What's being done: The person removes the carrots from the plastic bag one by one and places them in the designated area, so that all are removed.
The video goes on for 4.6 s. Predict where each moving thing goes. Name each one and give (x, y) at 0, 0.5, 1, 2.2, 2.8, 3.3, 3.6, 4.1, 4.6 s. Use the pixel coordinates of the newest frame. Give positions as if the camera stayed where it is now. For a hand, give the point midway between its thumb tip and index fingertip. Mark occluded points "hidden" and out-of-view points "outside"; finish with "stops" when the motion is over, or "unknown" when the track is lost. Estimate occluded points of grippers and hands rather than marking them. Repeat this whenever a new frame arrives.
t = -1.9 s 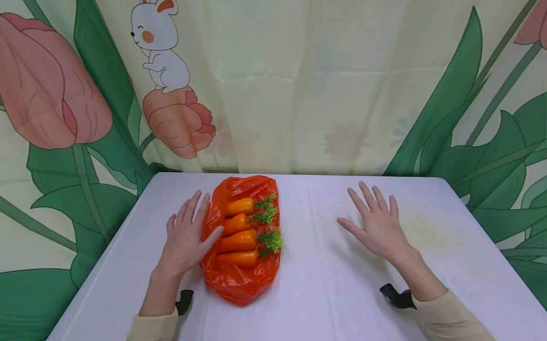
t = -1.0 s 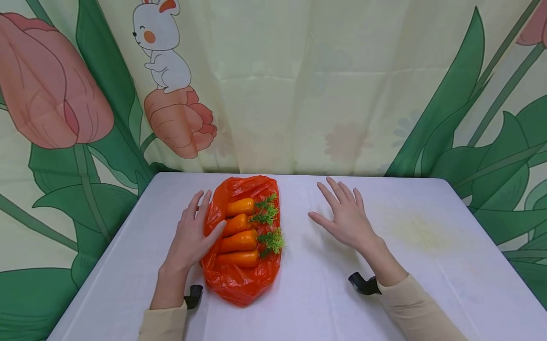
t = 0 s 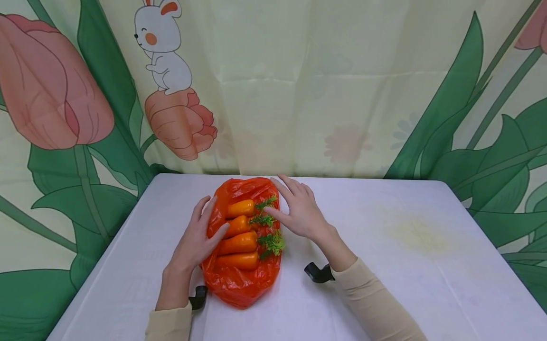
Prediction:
slender orange carrot: (238, 243) (238, 243) (238, 243) (236, 246) (237, 246) (239, 242) (244, 238) (255, 227) (268, 212)
right hand: (271, 194) (250, 206) (238, 226) (239, 250) (240, 249) (244, 244) (253, 237) (267, 227) (281, 213)

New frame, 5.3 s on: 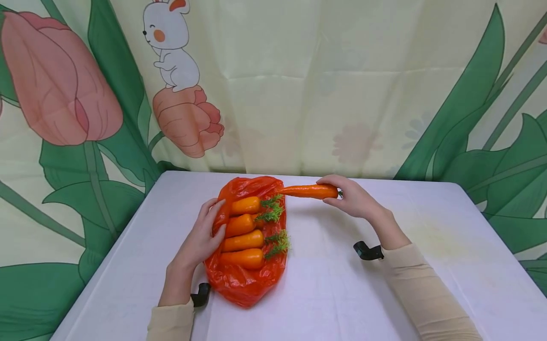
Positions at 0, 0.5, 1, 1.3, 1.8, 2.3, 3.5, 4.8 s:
right hand: (324, 194) (328, 193) (326, 196) (328, 194) (331, 192) (332, 190) (315, 189) (247, 212)

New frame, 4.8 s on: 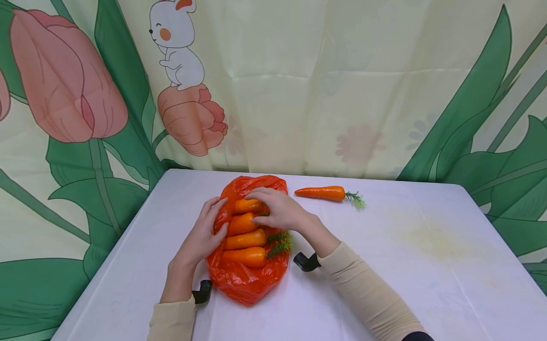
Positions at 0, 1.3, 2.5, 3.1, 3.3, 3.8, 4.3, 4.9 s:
deep orange carrot: (242, 224) (240, 225) (244, 222) (254, 219) (260, 217) (284, 202) (301, 196) (319, 197)
right hand: (250, 211) (244, 226) (248, 221) (266, 216) (272, 214) (296, 204) (314, 198) (332, 199)

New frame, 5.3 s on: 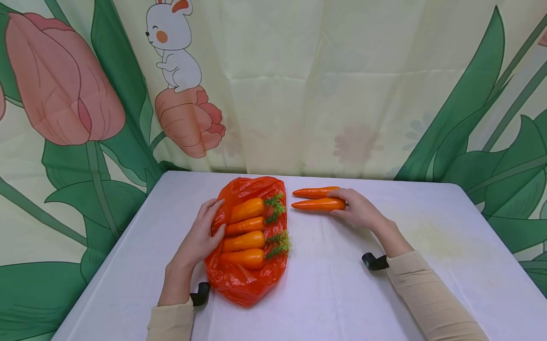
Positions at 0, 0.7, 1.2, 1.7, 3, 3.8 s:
right hand: (333, 205) (337, 210) (340, 211) (338, 208) (315, 201) (266, 197)

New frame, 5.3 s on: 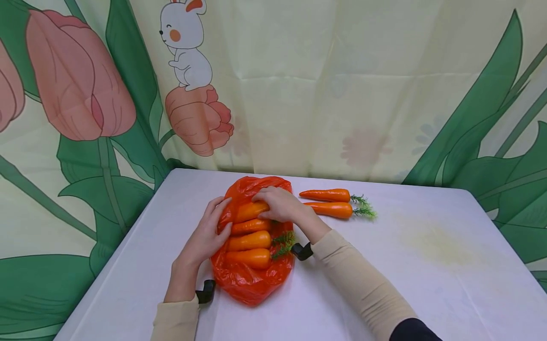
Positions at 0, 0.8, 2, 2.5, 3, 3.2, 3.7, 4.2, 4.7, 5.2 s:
plump light orange carrot: (250, 211) (265, 205) (320, 207) (328, 217) (330, 228) stops
right hand: (257, 210) (280, 203) (331, 210) (340, 219) (341, 229) (341, 230) (348, 229) (349, 228) (351, 226) (332, 224)

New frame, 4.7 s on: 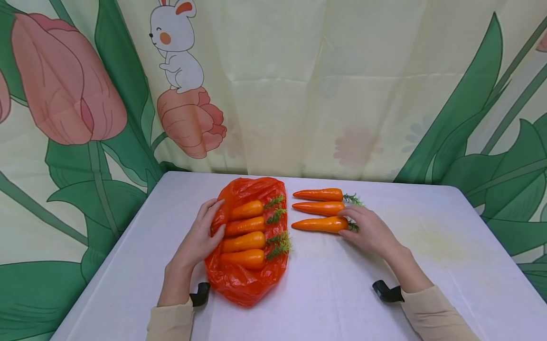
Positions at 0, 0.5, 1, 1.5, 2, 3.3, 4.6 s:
orange carrot with green top: (244, 259) (244, 259) (244, 259) (244, 259) (244, 259) (241, 259) (254, 241)
right hand: (344, 225) (325, 223) (296, 221) (272, 233) (253, 248) (247, 263) (266, 245)

